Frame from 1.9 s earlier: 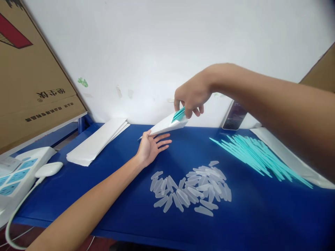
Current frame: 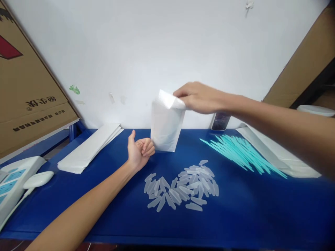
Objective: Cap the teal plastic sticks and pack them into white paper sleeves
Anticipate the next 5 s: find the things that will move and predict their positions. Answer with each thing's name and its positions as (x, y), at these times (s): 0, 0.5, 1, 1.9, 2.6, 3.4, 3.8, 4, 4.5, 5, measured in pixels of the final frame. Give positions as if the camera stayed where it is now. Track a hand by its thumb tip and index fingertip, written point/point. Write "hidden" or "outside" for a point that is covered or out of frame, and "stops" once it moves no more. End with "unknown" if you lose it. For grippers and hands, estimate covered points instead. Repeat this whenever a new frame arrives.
white paper sleeve: (167, 122) hidden hidden (278, 127) (265, 138) (262, 144) stops
bunch of teal sticks: hidden hidden hidden hidden hidden hidden hidden hidden (177, 147) (167, 147)
left hand: (136, 130)/(142, 149) (138, 132)/(141, 146) (142, 134)/(144, 146) (217, 151)/(220, 156) (259, 160)/(257, 155) (215, 131)/(219, 134) (207, 178)/(211, 173) (200, 175)/(207, 173) (152, 132)/(154, 140) (155, 145)/(157, 139)

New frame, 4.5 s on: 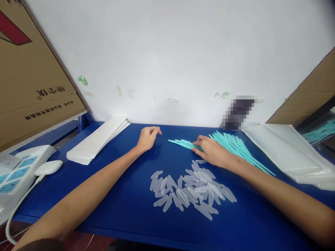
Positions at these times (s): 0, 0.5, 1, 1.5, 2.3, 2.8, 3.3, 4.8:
bunch of teal sticks: (185, 144) (175, 144) (177, 145) (178, 147) (179, 146) (179, 145) (181, 147) (181, 147)
left hand: (160, 128)/(162, 136) (162, 141)/(164, 135) (167, 145)/(168, 132) (169, 151)/(173, 143) (169, 153)/(174, 142) (168, 150)/(171, 143) (163, 139)/(170, 136) (174, 149)/(176, 145)
right hand: (193, 148)/(193, 149) (183, 143)/(181, 141) (179, 145)/(179, 139) (187, 142)/(185, 142) (188, 137)/(185, 136) (187, 139)/(183, 139) (206, 116)/(206, 118) (205, 139)/(200, 135)

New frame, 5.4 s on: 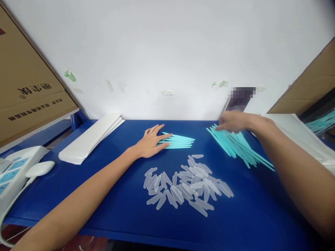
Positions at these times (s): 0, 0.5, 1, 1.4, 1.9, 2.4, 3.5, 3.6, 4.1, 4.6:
small bunch of teal sticks: hidden hidden hidden (225, 135) (201, 135) (178, 132) (179, 132) (178, 132) (179, 136) (179, 136)
left hand: (169, 144)/(172, 135) (169, 144)/(172, 136) (168, 145)/(172, 134) (168, 145)/(173, 135) (170, 145)/(171, 129) (169, 148)/(171, 139) (167, 142)/(172, 137) (167, 142)/(172, 135) (166, 139)/(170, 131) (161, 132)/(166, 129)

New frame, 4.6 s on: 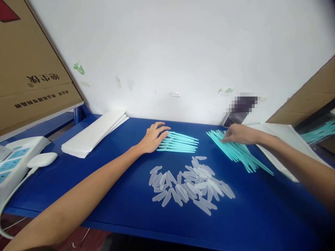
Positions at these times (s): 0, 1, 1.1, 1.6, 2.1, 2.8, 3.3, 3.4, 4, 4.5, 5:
teal plastic stick: hidden (191, 127) (184, 129) (185, 132) (188, 133) (188, 133) (187, 129) (188, 129) (185, 130) (185, 129) (185, 126)
translucent plastic cap: hidden hidden hidden hidden hidden (171, 123) (163, 124) (164, 124) (166, 125) (168, 126) (173, 122)
left hand: (167, 132)/(171, 129) (150, 120)/(156, 120) (147, 120)/(153, 120) (155, 123)/(158, 129) (201, 157)/(197, 158) (173, 124)/(172, 124) (163, 125)/(160, 125) (163, 125)/(160, 125) (166, 126)/(163, 125) (167, 126)/(164, 126) (167, 126)/(166, 120)
right hand: (221, 141)/(233, 142) (184, 122)/(187, 126) (177, 124)/(179, 127) (184, 128)/(186, 132) (193, 125)/(196, 128) (201, 126)/(199, 130) (190, 132)/(193, 136) (191, 131)/(193, 135) (190, 131)/(191, 134) (191, 130)/(191, 133) (188, 128)/(189, 130)

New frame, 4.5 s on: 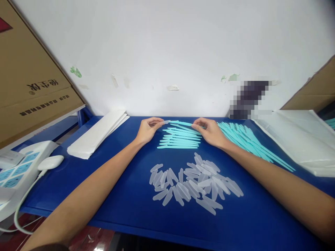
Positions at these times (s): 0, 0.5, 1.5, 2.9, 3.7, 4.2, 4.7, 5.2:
teal plastic stick: hidden hidden (186, 121) (192, 116) (184, 124) stops
translucent plastic cap: (167, 122) (173, 117) hidden hidden hidden hidden hidden hidden
translucent plastic cap: hidden hidden (195, 159) (158, 119) (165, 121) hidden hidden hidden
left hand: (166, 123)/(164, 122) (166, 122)/(166, 116) (194, 157)/(192, 159) (160, 119)/(160, 120) (163, 122)/(164, 125) (168, 126)/(169, 128) (179, 135)/(180, 137) (194, 160)/(199, 160)

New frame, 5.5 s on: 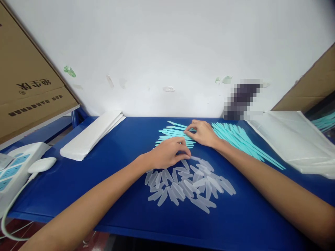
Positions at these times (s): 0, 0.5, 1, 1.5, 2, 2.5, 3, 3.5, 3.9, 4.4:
translucent plastic cap: (195, 158) (158, 125) (159, 128) (160, 127) (161, 127) (165, 128) hidden hidden hidden hidden
translucent plastic cap: hidden (186, 164) (186, 164) (186, 164) (186, 164) (186, 164) (186, 164) (169, 122) hidden hidden
left hand: (190, 156)/(191, 157) (155, 127)/(156, 128) (156, 129)/(158, 130) (156, 128)/(158, 128) (157, 128)/(159, 127) (162, 127)/(165, 127) (184, 161)/(185, 159) (167, 127)/(165, 128) (151, 119)/(149, 118) (154, 122)/(155, 121)
right hand: (186, 131)/(186, 133) (185, 132)/(185, 133) (184, 133)/(186, 133) (186, 131)/(188, 132) (186, 130)/(187, 132) (186, 129)/(188, 131) (188, 128)/(189, 128) (187, 129)/(187, 132) (190, 125)/(190, 129) (191, 125)/(191, 128)

